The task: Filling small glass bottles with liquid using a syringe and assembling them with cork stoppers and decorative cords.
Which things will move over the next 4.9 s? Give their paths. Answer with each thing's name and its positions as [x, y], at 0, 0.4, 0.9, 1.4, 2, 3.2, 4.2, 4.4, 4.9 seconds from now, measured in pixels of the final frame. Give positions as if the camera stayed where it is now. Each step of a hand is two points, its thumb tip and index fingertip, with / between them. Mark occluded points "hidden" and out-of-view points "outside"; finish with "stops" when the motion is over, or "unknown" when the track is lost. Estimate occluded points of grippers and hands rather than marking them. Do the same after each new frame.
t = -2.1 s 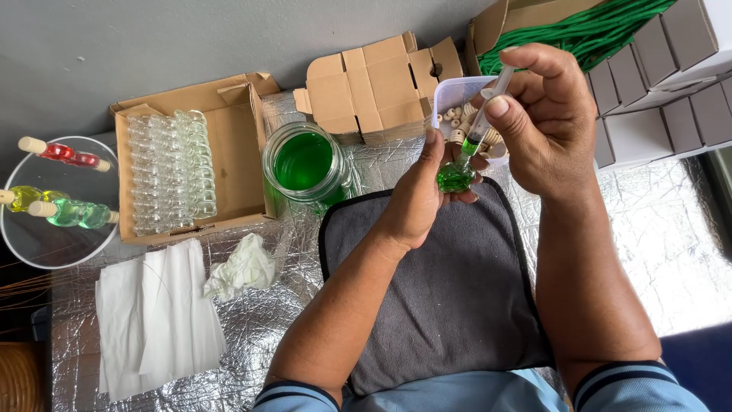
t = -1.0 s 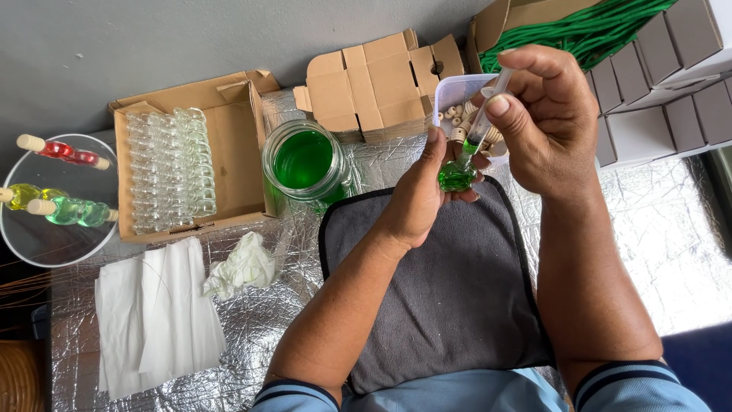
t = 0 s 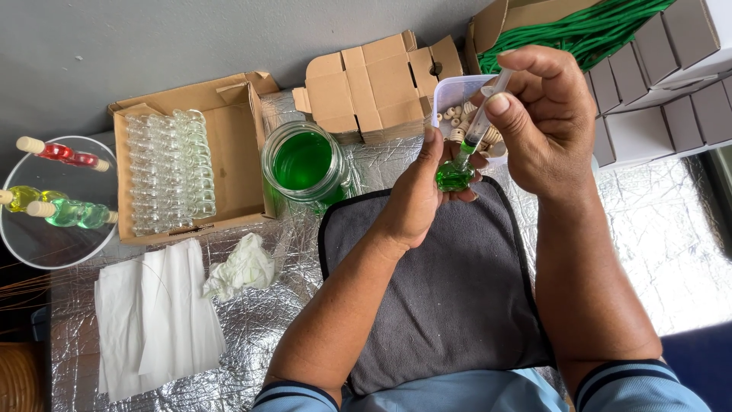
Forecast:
clear plastic syringe: [482, 118] [481, 118] [481, 118] [481, 118] [481, 120] [481, 122] [480, 139] [476, 147] [477, 145]
left hand: [429, 131]/[478, 144] [430, 132]/[480, 143] [430, 130]/[478, 152] [429, 130]/[477, 147] [429, 129]/[477, 146] [429, 130]/[479, 146] [428, 147]/[480, 161] stops
right hand: [492, 95]/[504, 63] [491, 97]/[503, 64] [491, 98]/[500, 67] [492, 97]/[504, 67] [494, 98]/[502, 69] [494, 98]/[503, 75] [490, 132]/[505, 107] [486, 139]/[502, 115] [486, 141]/[502, 114]

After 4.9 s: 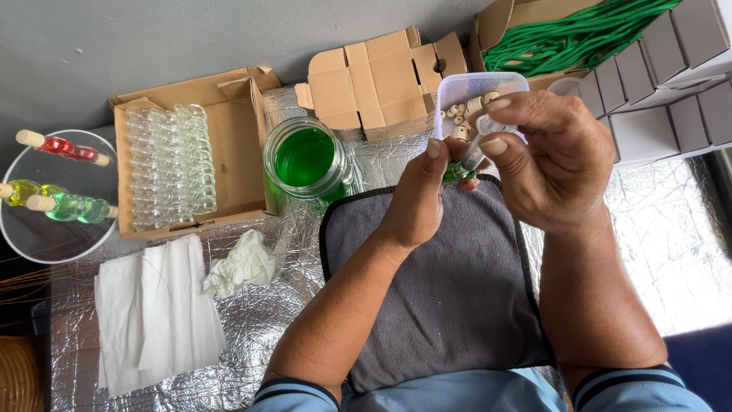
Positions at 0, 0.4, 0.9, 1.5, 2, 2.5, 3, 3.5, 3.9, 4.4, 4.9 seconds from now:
small glass bottle of green liquid: [456, 172] [458, 170] [455, 171] [452, 170] [449, 170] [454, 181] [436, 197] [400, 226] [406, 231] [404, 225] [409, 225]
clear plastic syringe: [479, 144] [482, 138] [477, 142] [479, 142] [479, 143] [485, 157] [580, 114] [564, 101] [556, 108] [556, 115] [556, 115]
left hand: [433, 142]/[480, 162] [434, 140]/[482, 156] [432, 140]/[479, 156] [429, 141]/[475, 155] [425, 141]/[474, 156] [433, 141]/[486, 177] [407, 168]/[469, 184] [374, 196]/[423, 213] [387, 205]/[428, 222] [385, 200]/[424, 215] [389, 196]/[429, 212]
right hand: [489, 140]/[505, 113] [501, 132]/[517, 105] [489, 136]/[506, 111] [494, 136]/[508, 111] [495, 139]/[514, 112] [503, 161]/[524, 128] [588, 103]/[592, 65] [563, 97]/[566, 72] [560, 104]/[548, 86] [555, 190]/[562, 161] [530, 208]/[535, 175]

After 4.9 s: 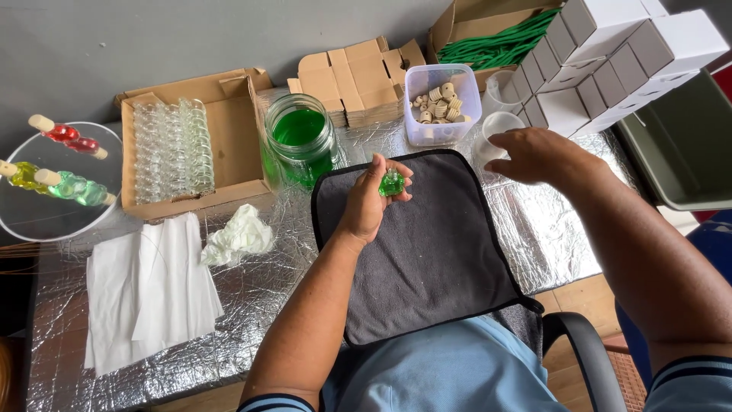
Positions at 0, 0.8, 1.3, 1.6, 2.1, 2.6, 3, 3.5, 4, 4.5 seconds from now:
tiny translucent plastic plug: hidden hidden hidden [483, 149] [499, 137] [415, 160] [401, 172] [398, 171] hidden hidden
left hand: [373, 154]/[407, 172] [378, 154]/[410, 174] [384, 157]/[411, 176] [384, 156]/[411, 176] [386, 157]/[411, 176] [389, 156]/[417, 175] [389, 152]/[418, 166] [388, 151]/[420, 157] [387, 149]/[418, 159] [383, 152]/[417, 163]
right hand: [489, 165]/[490, 143] [493, 165]/[490, 153] [482, 160]/[484, 156] [487, 154]/[485, 148] [499, 141]/[492, 132] [418, 158]/[413, 155] [402, 172]/[396, 165] [402, 174]/[395, 164] [400, 175]/[393, 168] [395, 175]/[390, 168]

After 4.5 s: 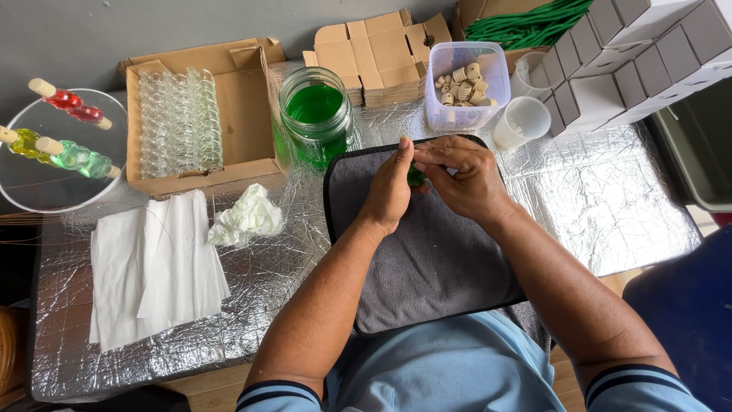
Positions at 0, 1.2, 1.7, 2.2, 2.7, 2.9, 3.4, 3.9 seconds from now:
small glass bottle of green liquid: [415, 175] [406, 169] [405, 170] [400, 164] [339, 146] [416, 185] [303, 98] [396, 85]
tiny translucent plastic plug: hidden [411, 136] [404, 143] [397, 150] hidden hidden hidden hidden
left hand: [404, 135]/[438, 148] [407, 135]/[425, 151] [408, 140]/[420, 159] [387, 127]/[417, 155] [304, 133]/[341, 117] [425, 147]/[437, 158] [247, 86]/[297, 67] [426, 81]/[439, 109]
right hand: [415, 161]/[410, 153] [419, 130]/[410, 129] [423, 135]/[408, 157] [426, 133]/[399, 147] [423, 135]/[398, 147] [420, 136]/[401, 151] [415, 141]/[397, 153] [414, 145]/[397, 155]

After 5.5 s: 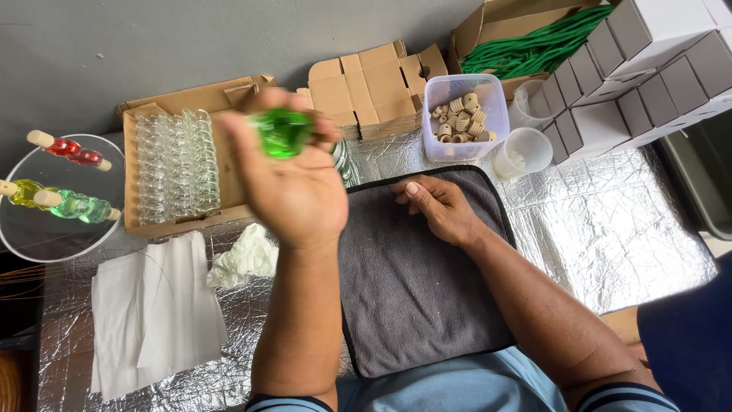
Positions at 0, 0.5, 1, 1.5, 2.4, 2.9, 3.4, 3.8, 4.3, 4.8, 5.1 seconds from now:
small glass bottle of green liquid: [280, 132] [434, 227] [273, 138] [398, 157] [321, 146] [427, 238] [272, 143] [439, 232] [327, 145] [409, 164] [350, 145]
left hand: [238, 127]/[285, 102] [468, 231]/[449, 244] [237, 123]/[288, 125] [384, 151]/[409, 152] [286, 127]/[337, 127] [457, 251]/[440, 259] [227, 126]/[275, 118] [474, 239]/[453, 251] [296, 125]/[342, 134] [404, 149]/[428, 168] [320, 120]/[364, 135]
right hand: [409, 186]/[394, 192] [409, 190]/[396, 197] [407, 187]/[394, 192] [404, 188]/[402, 205] [403, 189]/[394, 193] [406, 192]/[396, 196] [402, 192]/[395, 193] [404, 193]/[397, 187] [400, 195]/[394, 194] [398, 195]/[395, 195] [401, 196]/[398, 199]

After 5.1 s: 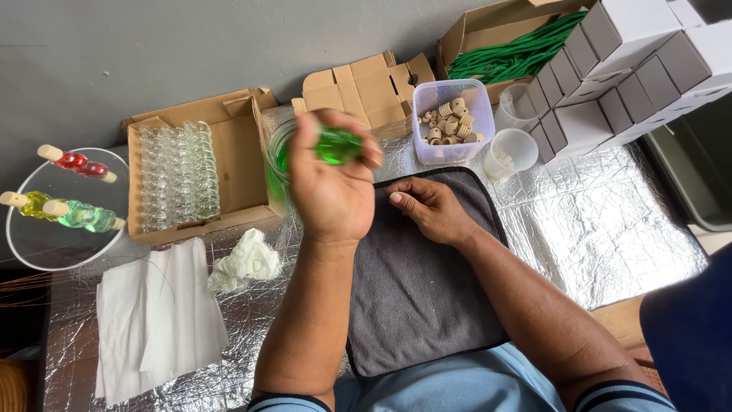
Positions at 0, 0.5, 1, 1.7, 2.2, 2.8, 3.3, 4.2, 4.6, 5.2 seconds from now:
small glass bottle of green liquid: [336, 145] [363, 151] [436, 220] [387, 171] [301, 145] [426, 226] [306, 138] [318, 146] [396, 183] [425, 234]
left hand: [307, 123]/[349, 136] [348, 128]/[391, 143] [464, 225]/[458, 233] [373, 141]/[403, 162] [267, 127]/[309, 121] [459, 227]/[445, 240] [273, 118]/[317, 122] [298, 123]/[331, 133] [415, 179]/[427, 193] [459, 241]/[448, 251]

